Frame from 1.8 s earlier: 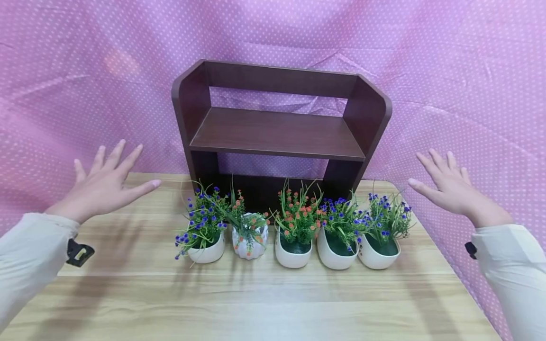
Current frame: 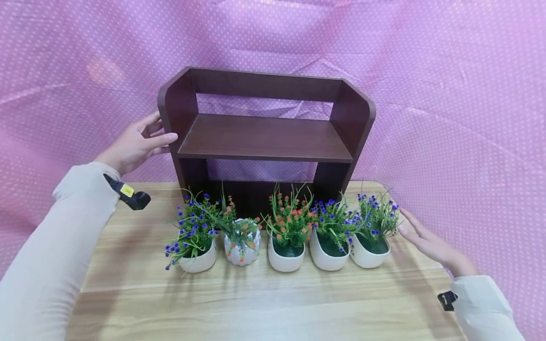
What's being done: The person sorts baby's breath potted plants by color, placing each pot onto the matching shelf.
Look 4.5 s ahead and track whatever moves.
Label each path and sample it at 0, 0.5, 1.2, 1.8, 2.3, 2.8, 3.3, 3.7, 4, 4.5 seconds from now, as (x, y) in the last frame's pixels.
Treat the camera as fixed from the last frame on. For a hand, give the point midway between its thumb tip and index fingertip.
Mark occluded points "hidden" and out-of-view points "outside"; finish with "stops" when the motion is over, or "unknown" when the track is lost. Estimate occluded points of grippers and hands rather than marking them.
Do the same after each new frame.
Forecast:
purple baby's breath in white pot: (372, 239) (372, 239) (372, 239) (371, 238) (372, 240) (372, 241) (374, 241) (382, 236) (393, 222) (411, 191)
right hand: (396, 217) (391, 234) (376, 247) (370, 246) (370, 247) (371, 247) (370, 248) (380, 244) (390, 232) (406, 207)

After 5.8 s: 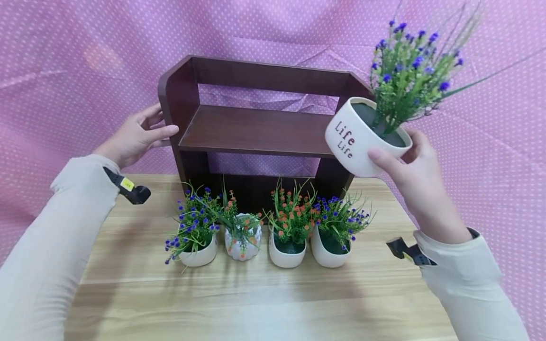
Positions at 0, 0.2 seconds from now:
purple baby's breath in white pot: (382, 119) (362, 107)
right hand: (373, 141) (356, 128)

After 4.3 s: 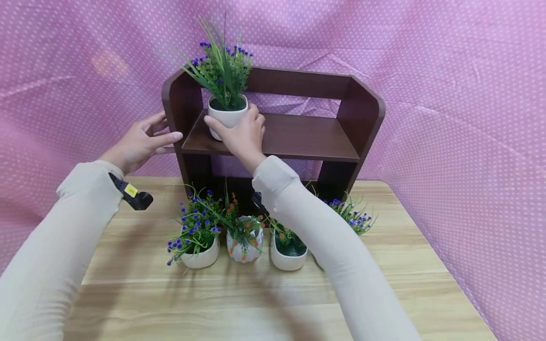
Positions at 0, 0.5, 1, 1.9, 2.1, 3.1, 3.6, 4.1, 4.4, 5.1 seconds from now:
right hand: (225, 111) (240, 105) (261, 107) (323, 130) (331, 137) (372, 188) (374, 214) (356, 238) (345, 246) (336, 249)

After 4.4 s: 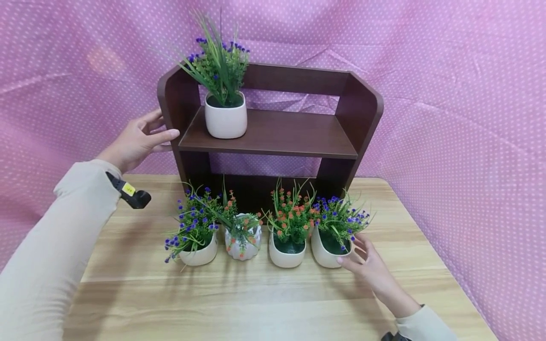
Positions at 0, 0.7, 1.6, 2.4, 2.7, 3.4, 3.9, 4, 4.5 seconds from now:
purple baby's breath in white pot: (334, 238) (333, 238) (334, 239) (339, 240) (343, 240) (360, 235) (374, 223) (378, 217) (388, 199)
right hand: (344, 245) (335, 247) (332, 246) (340, 246) (343, 246) (358, 241) (373, 231) (377, 225) (383, 209)

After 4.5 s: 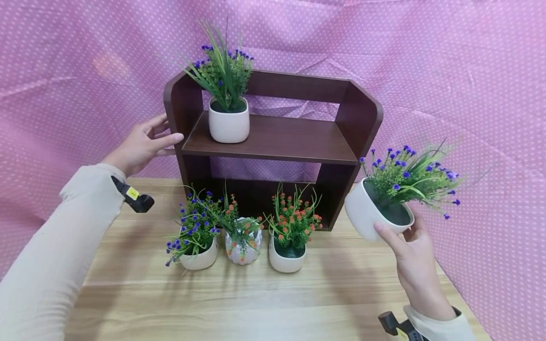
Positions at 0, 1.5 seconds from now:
purple baby's breath in white pot: (388, 202) (332, 111)
right hand: (382, 212) (329, 128)

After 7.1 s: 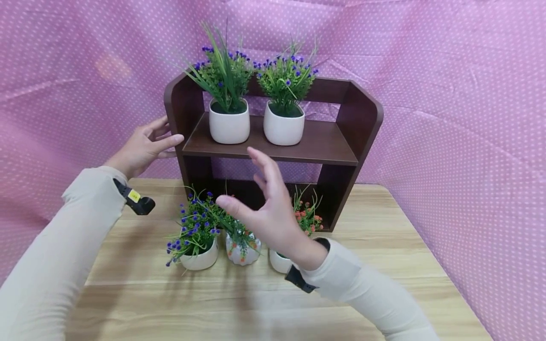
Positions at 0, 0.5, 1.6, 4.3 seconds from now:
right hand: (231, 173) (189, 244) (198, 272) (200, 240)

